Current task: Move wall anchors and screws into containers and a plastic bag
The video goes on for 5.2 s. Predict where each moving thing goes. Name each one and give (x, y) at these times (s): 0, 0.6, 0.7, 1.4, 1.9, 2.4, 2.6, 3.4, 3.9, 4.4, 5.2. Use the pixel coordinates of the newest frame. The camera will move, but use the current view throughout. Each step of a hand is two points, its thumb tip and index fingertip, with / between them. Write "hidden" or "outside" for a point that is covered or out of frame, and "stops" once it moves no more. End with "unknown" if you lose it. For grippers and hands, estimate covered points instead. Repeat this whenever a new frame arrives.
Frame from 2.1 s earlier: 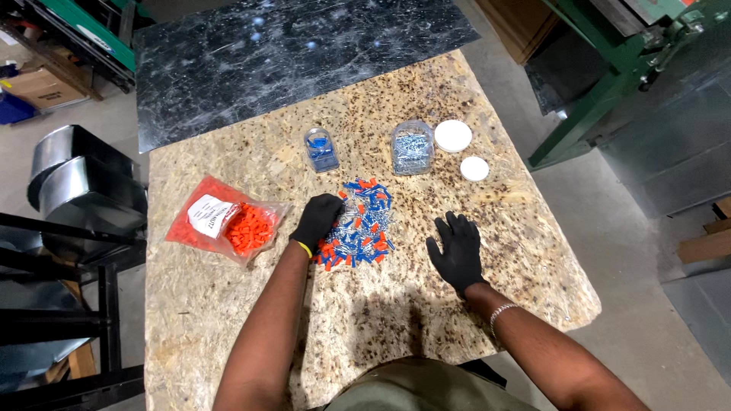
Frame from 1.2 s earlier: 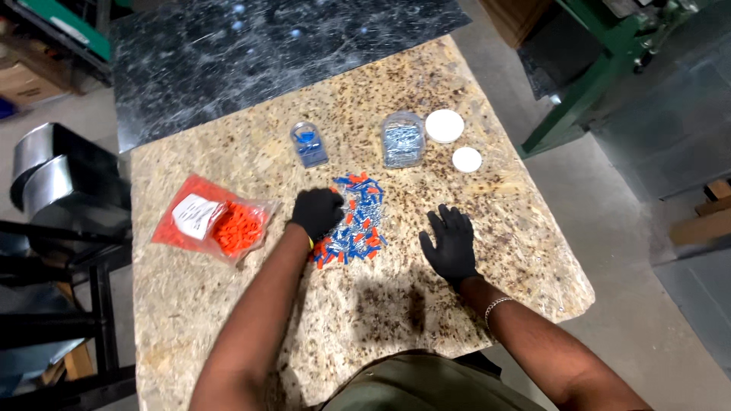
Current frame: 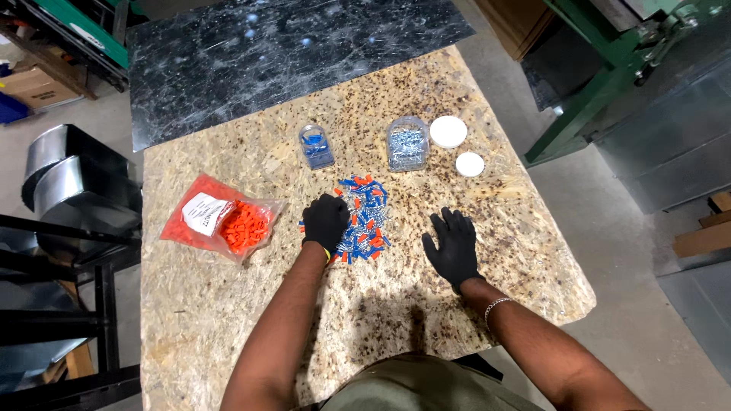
left hand: (345, 211)/(341, 211) (367, 164)/(368, 171) (385, 147)/(384, 151) (337, 209)/(335, 204) (350, 205)/(339, 201) (343, 210)/(340, 207) (344, 209)/(341, 208) (397, 131)/(389, 124) (300, 203)/(301, 196) (285, 267)/(276, 258) (284, 267)/(277, 258)
right hand: (424, 236)/(432, 216) (424, 238)/(432, 218) (423, 238)/(432, 218) (424, 238)/(433, 217) (425, 236)/(433, 217) (424, 237)/(433, 217) (424, 237)/(433, 217) (423, 239)/(433, 219) (422, 237)/(432, 217) (349, 235)/(346, 225) (345, 219)/(345, 215)

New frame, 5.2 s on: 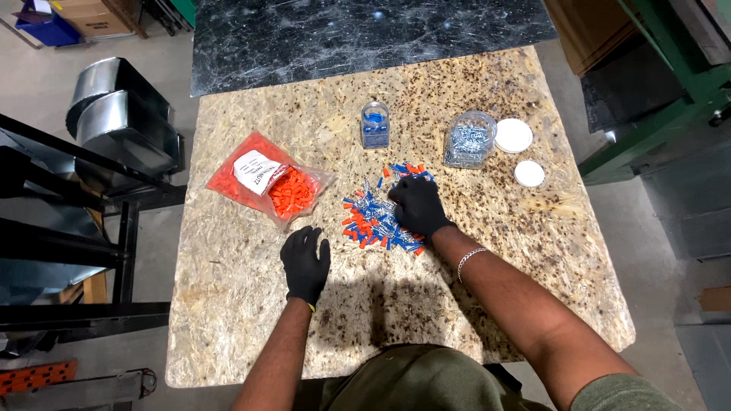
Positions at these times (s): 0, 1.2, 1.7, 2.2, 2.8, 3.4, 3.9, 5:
small silver screws: hidden hidden hidden hidden (403, 200) (386, 203) (397, 195) hidden
right hand: (394, 205)/(394, 201) (492, 122)/(488, 112) (385, 214)/(387, 208) (397, 211)/(397, 207) (410, 200)/(401, 195) (385, 202)/(385, 205) (401, 194)/(397, 191) (391, 211)/(393, 209)

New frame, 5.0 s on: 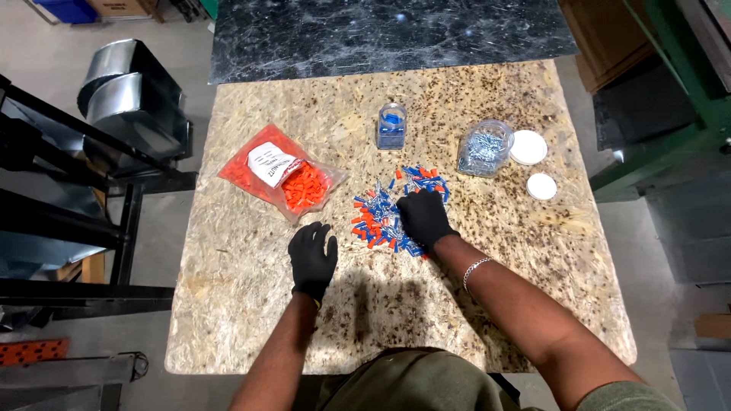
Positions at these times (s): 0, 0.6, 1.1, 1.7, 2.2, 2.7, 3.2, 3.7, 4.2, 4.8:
right hand: (403, 213)/(404, 212) (416, 200)/(412, 195) (502, 141)/(497, 127) (395, 196)/(391, 188) (397, 201)/(401, 200) (437, 178)/(436, 173) (500, 133)/(496, 125) (409, 218)/(407, 213) (408, 232)/(407, 222) (415, 208)/(408, 203)

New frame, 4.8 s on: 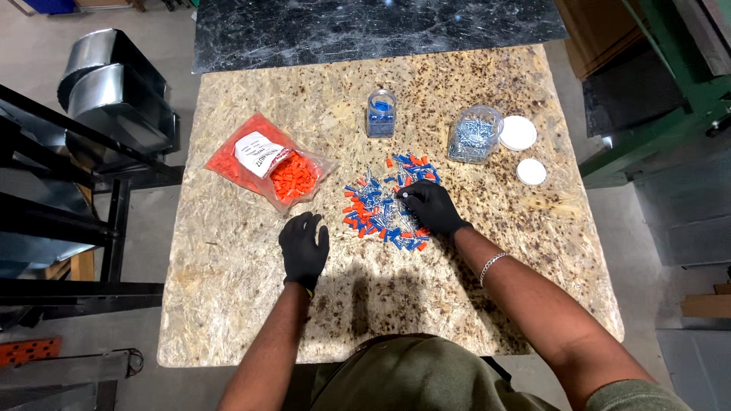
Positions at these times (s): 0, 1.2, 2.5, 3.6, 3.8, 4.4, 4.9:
silver screw: hidden hidden hidden (416, 178) (413, 179) (428, 167) hidden
left hand: (324, 227)/(320, 217) (324, 226)/(319, 217) (313, 234)/(300, 219) (304, 235)/(289, 224) stops
right hand: (406, 196)/(399, 192) (395, 259)/(387, 213) (418, 199)/(420, 195) (422, 180)/(416, 173) (419, 186)/(412, 177) (441, 158)/(438, 154) (497, 136)/(498, 134)

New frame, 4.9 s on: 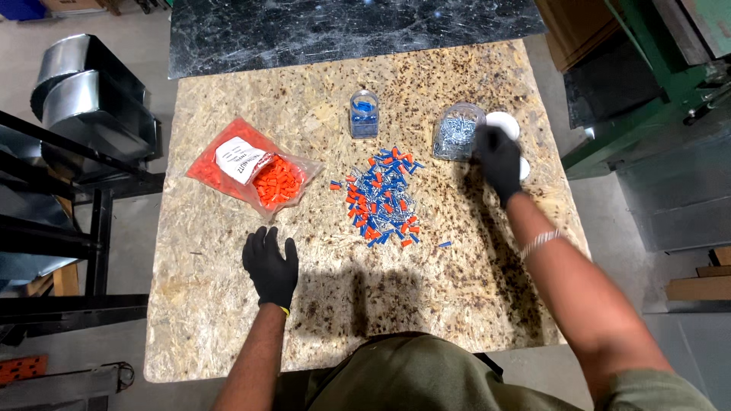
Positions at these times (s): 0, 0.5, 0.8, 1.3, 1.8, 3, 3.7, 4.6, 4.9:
blue wall anchor: (444, 244) (434, 236) (402, 186) (386, 149) hidden hidden hidden hidden hidden
right hand: (477, 134)/(478, 132) (436, 247)/(441, 242) (404, 185)/(396, 182) (384, 143)/(378, 151) (397, 114)/(395, 112) (381, 165)/(376, 161) (370, 150)/(366, 145) (401, 200)/(402, 195) (401, 203)/(402, 198)

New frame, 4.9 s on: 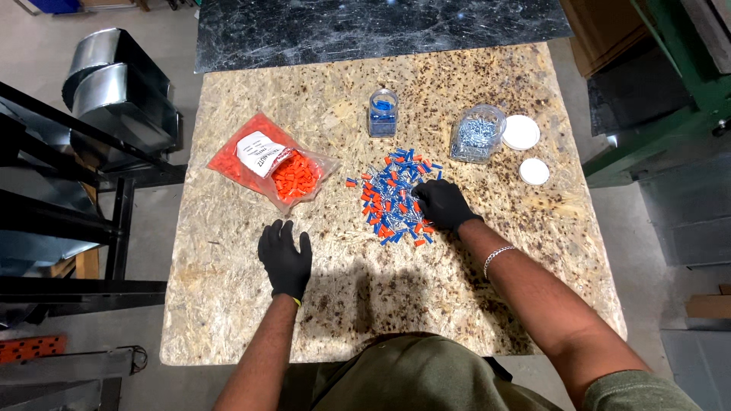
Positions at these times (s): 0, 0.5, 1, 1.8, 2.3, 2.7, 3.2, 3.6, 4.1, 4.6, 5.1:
silver screw: hidden hidden hidden hidden hidden (378, 181) (422, 154) (508, 116) hidden hidden hidden
silver screw: hidden hidden hidden hidden hidden hidden hidden hidden hidden (411, 191) (423, 172)
right hand: (418, 202)/(419, 197) (418, 203)/(417, 197) (422, 177)/(421, 165) (392, 181)/(390, 178) (370, 186)/(368, 177) (380, 182)/(381, 175) (413, 159)/(418, 144) (493, 107)/(500, 101) (411, 196)/(413, 193) (411, 194)/(413, 193) (431, 173)/(425, 163)

